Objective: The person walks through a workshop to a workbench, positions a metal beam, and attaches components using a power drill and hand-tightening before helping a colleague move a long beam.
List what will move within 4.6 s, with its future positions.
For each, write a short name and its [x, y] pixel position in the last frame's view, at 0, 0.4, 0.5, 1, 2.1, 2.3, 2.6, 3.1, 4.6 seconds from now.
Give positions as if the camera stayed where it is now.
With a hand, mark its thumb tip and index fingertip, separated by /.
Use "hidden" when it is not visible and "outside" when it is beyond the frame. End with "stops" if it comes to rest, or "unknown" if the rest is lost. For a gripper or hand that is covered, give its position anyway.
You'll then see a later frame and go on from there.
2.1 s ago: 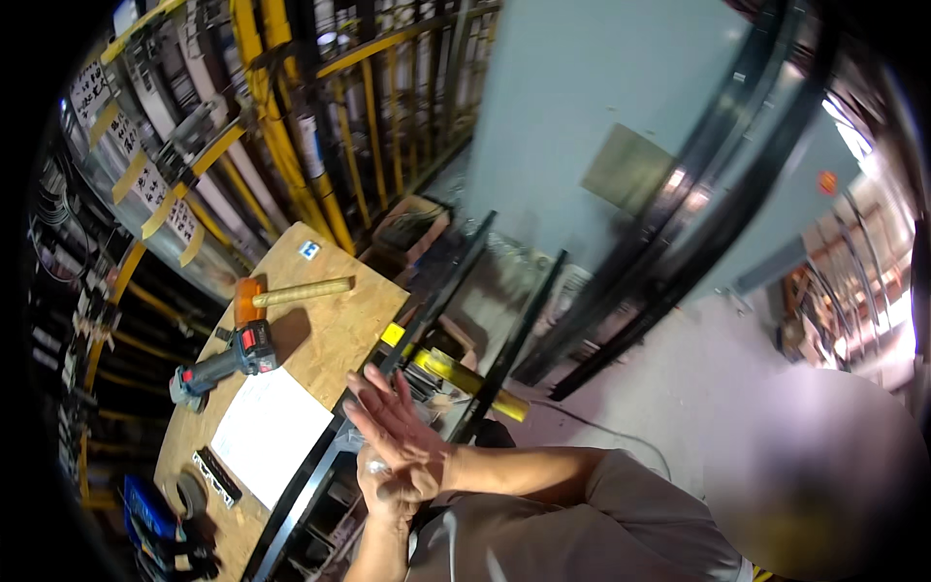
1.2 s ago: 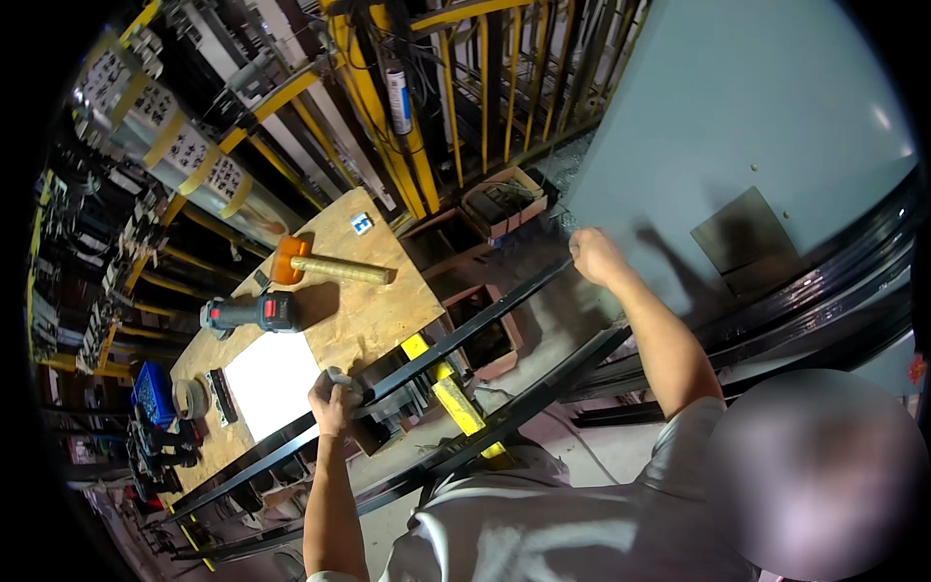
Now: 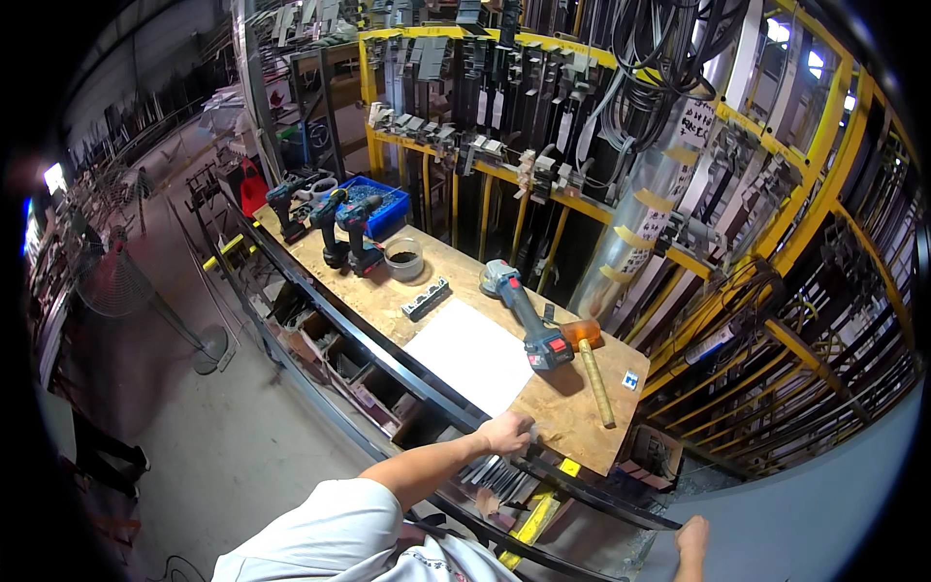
long black metal beam: [402, 372] [411, 378] [411, 373] [420, 385] [390, 358] [369, 352] [400, 350] [386, 347] [348, 322]
clear plastic protective film: [529, 434] [525, 429] [526, 431] [521, 439] [156, 305] [43, 335] [121, 319] [293, 289] [253, 220]
left hand: [525, 437]/[522, 433] [523, 435]/[519, 431] [523, 435]/[519, 430] [517, 438]/[529, 431] [147, 305]/[156, 297] [45, 325]/[47, 318] [120, 313]/[124, 309] [292, 286]/[295, 292] [251, 228]/[251, 224]
right hand: [686, 530]/[687, 528] [681, 524]/[683, 524] [678, 526]/[681, 526] [649, 532]/[646, 532] [545, 472]/[587, 453] [554, 477]/[586, 455] [515, 463]/[555, 443] [331, 341]/[350, 309] [273, 282]/[287, 251]

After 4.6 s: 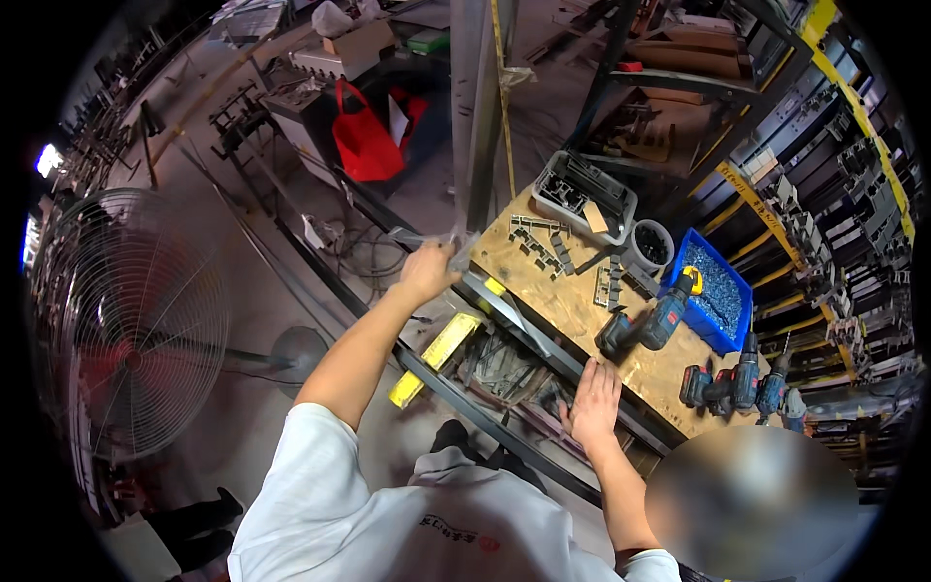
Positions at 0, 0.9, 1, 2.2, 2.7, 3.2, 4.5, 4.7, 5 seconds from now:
long black metal beam: [643, 422] [644, 427] [644, 425] [631, 402] [698, 448] stops
clear plastic protective film: [455, 252] [312, 46] [319, 35] [411, 211] [536, 459] [680, 568] outside outside outside
left hand: [455, 271]/[448, 257] [300, 40]/[302, 36] [301, 32]/[301, 27] [368, 245]/[373, 250] [647, 543]/[675, 519] [700, 545]/[695, 547] outside outside outside
right hand: [563, 404]/[596, 360] [568, 412]/[603, 366] [568, 411]/[602, 365] [557, 396]/[601, 358] [670, 512]/[635, 469] outside/[729, 567] outside outside outside

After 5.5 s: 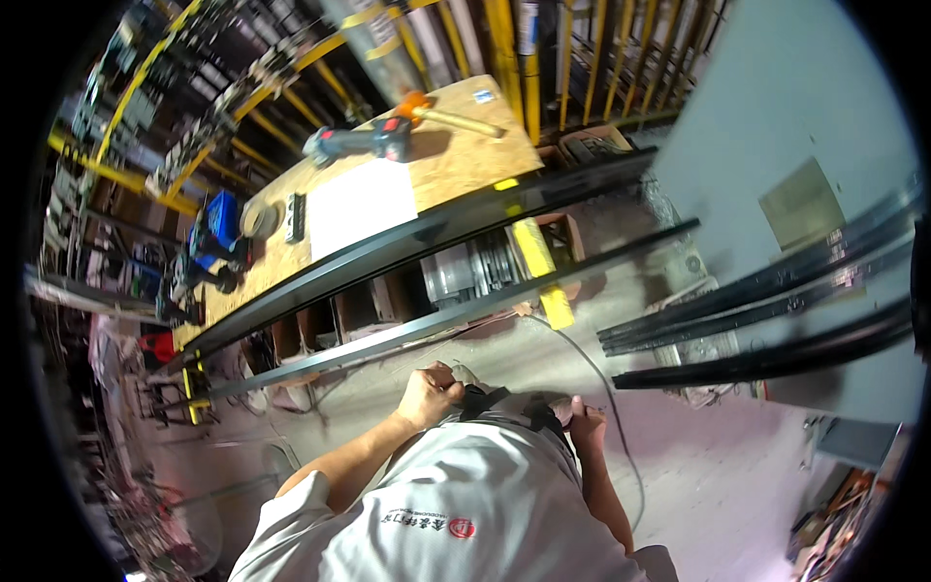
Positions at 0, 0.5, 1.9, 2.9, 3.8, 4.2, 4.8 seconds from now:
bunch of short black strips: hidden hidden hidden hidden [303, 427] [280, 388] [270, 264]
single short black strip: hidden hidden hidden hidden [301, 436] [288, 415] [302, 450]
left hand: [460, 387]/[449, 396] [336, 384]/[327, 398] [496, 464]/[492, 465] [481, 467]/[489, 467] [287, 436]/[295, 430] [274, 405]/[283, 396] [280, 445]/[292, 440]
right hand: [575, 402]/[572, 419] [498, 380]/[516, 386] [445, 289]/[451, 288] [459, 368]/[469, 368] [308, 446]/[319, 447] [288, 400]/[306, 409] [286, 268]/[284, 258]

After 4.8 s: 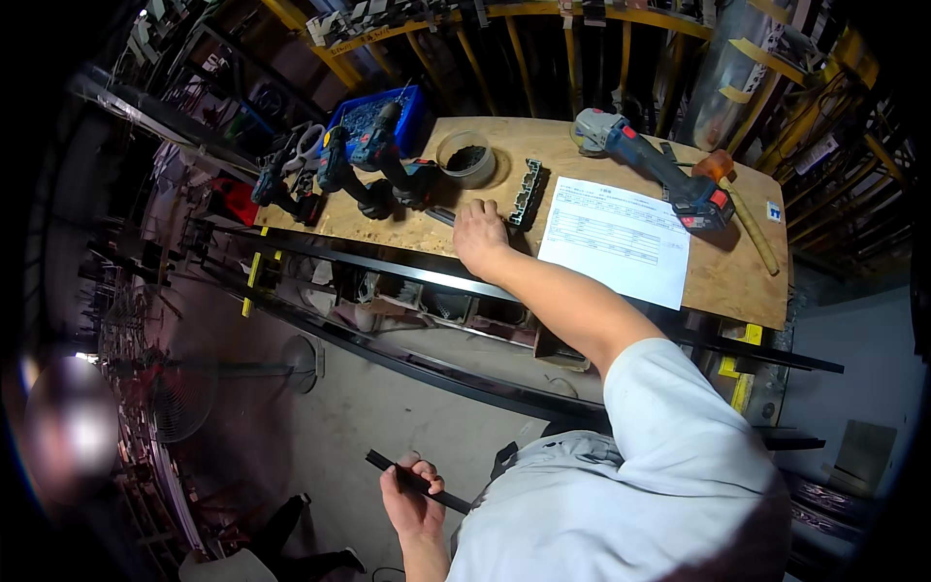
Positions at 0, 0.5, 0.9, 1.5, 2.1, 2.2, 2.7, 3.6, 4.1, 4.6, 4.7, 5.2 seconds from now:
bunch of short black strips: [448, 218] [467, 226] [467, 226] hidden hidden hidden hidden hidden hidden hidden hidden hidden
single short black strip: [417, 483] [395, 488] [346, 490] [280, 494] [242, 516] [237, 510] [205, 478] [172, 391] [168, 342] [164, 284] [164, 277] [163, 274]
bundle of long black beams: hidden hidden hidden [118, 325] [118, 325] [118, 325] [118, 325] [118, 325] [118, 325] [118, 325] [118, 325] [156, 234]
left hand: [388, 465]/[407, 466] [383, 473]/[404, 468] [359, 495]/[365, 485] [298, 509]/[306, 507] [243, 528]/[244, 525] [237, 518]/[240, 517] [201, 482]/[202, 480] [160, 404]/[162, 407] [152, 353]/[152, 354] [150, 301]/[151, 301] [154, 291]/[155, 291] [160, 273]/[162, 274]
right hand: [468, 236]/[469, 221] [364, 408]/[373, 385] [335, 500]/[337, 492] [258, 484]/[264, 482] [240, 504]/[242, 502] [236, 503]/[237, 500] [211, 480]/[211, 477] [173, 396]/[173, 397] [167, 337]/[168, 342] [161, 279]/[163, 282] [161, 272]/[164, 275] [161, 271]/[165, 271]

